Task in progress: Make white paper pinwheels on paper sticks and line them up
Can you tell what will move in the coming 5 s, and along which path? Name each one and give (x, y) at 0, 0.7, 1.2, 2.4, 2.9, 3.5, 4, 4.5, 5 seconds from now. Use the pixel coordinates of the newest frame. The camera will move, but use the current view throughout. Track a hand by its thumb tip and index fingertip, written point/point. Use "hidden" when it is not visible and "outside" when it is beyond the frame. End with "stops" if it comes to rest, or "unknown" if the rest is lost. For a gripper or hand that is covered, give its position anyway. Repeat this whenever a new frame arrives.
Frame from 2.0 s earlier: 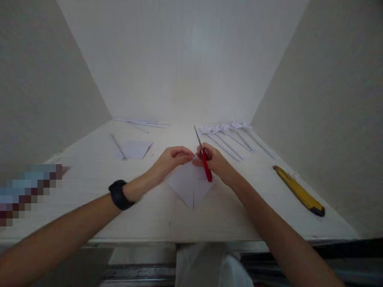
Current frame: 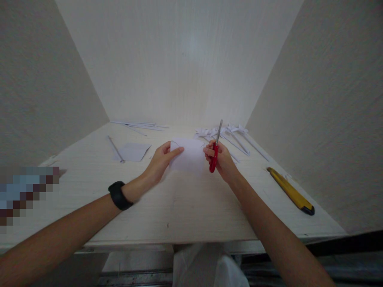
white paper square with slit corners: (189, 156) (187, 153) (187, 152) (189, 157) (191, 162) (194, 165) (193, 167) (192, 169) (190, 173)
red-handled scissors: (215, 150) (208, 154) (212, 161) (211, 174) stops
left hand: (185, 149)/(183, 148) (187, 154)/(186, 151) (186, 154)/(186, 150) (188, 158)/(188, 154) (190, 162)/(189, 157) (190, 159)/(191, 164) (191, 165)/(191, 162) (193, 168)/(193, 161) (193, 170)/(192, 165)
right hand: (203, 149)/(210, 147) (200, 153)/(206, 147) (212, 163)/(207, 148) (209, 141)/(203, 146) (205, 147)/(203, 149) (204, 149)/(202, 150) (201, 152)/(199, 150) (196, 159)/(194, 156) (194, 162)/(192, 159)

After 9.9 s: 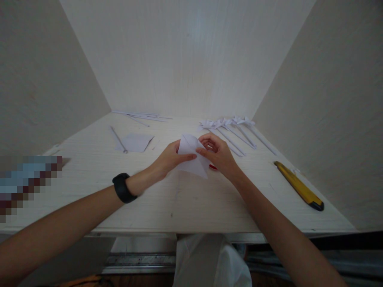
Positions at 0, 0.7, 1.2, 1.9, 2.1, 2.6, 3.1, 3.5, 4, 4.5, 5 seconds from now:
white paper square with slit corners: (193, 155) (192, 147) (189, 143) (194, 148) stops
left hand: (199, 155)/(197, 146) (193, 146)/(190, 141) (190, 142)/(188, 138) (197, 148)/(192, 140) stops
right hand: (195, 149)/(199, 144) (207, 139)/(202, 142) (201, 152)/(196, 144) (201, 145)/(198, 141) (200, 146)/(199, 142) (199, 149)/(198, 142) (196, 150)/(198, 142) (196, 151)/(198, 141) (196, 151)/(199, 139) (198, 148)/(201, 138) (199, 148)/(202, 137)

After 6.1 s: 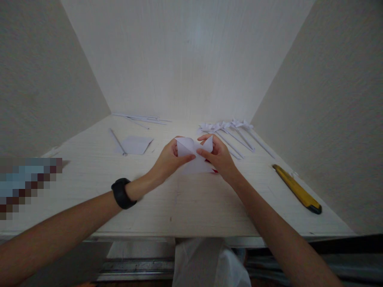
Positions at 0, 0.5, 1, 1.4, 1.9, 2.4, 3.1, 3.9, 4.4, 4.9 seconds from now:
white paper square with slit corners: (195, 154) (195, 154) (194, 155) (194, 154) (194, 153) (190, 149) (186, 145) (186, 143) (188, 146) (189, 146)
left hand: (197, 156)/(190, 144) (196, 156)/(190, 144) (197, 157)/(192, 146) (198, 156)/(192, 145) (198, 155)/(191, 143) (192, 149)/(186, 143) (190, 146)/(183, 142) (189, 145)/(181, 139) (191, 149)/(183, 139) (191, 150)/(184, 139)
right hand: (196, 150)/(200, 141) (194, 151)/(200, 142) (193, 151)/(200, 142) (193, 151)/(200, 142) (193, 151)/(200, 141) (200, 147)/(209, 133) (185, 162)/(187, 159) (192, 155)/(189, 157) (195, 149)/(196, 155) (196, 148)/(196, 154)

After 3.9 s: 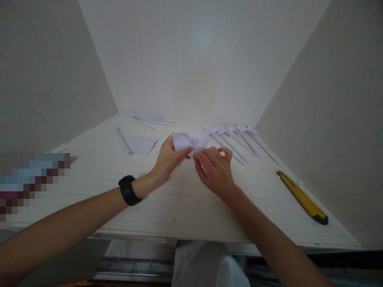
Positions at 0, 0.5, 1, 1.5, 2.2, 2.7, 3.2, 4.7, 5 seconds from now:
white paper square with slit corners: (191, 145) (193, 148) (194, 148) (195, 148) (196, 148) (198, 148) (199, 149) stops
left hand: (194, 147)/(186, 141) (196, 151)/(189, 141) (196, 152)/(190, 141) (198, 152)/(191, 141) (199, 151)/(190, 142) (200, 150)/(192, 140) (200, 150)/(192, 142) (199, 152)/(199, 152) (200, 152)/(197, 148)
right hand: (197, 157)/(194, 159) (200, 152)/(201, 158) (201, 151)/(200, 157) (200, 149)/(201, 157) (202, 147)/(208, 142) (201, 149)/(199, 146) (201, 150)/(200, 151) (203, 148)/(202, 147) (201, 150)/(200, 151)

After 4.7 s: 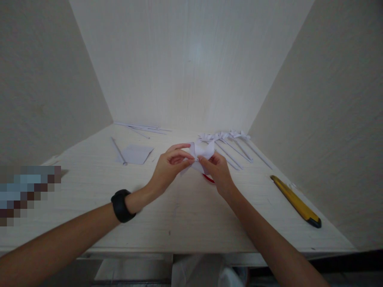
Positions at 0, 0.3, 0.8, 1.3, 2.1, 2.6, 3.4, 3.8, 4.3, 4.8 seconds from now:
left hand: (194, 161)/(193, 160) (194, 161)/(191, 157) (192, 157)/(193, 157) (191, 160)/(196, 157) (194, 165)/(196, 163) (195, 170)/(199, 168) (194, 171)/(202, 168) (195, 173)/(199, 173) (196, 170)/(197, 168) (192, 159)/(194, 161)
right hand: (198, 156)/(196, 155) (196, 158)/(195, 159) (195, 158)/(195, 159) (198, 156)/(197, 157) (200, 157)/(203, 163) (200, 158)/(202, 163) (198, 159)/(199, 163) (198, 159)/(200, 163) (198, 158)/(199, 163) (198, 157)/(198, 160)

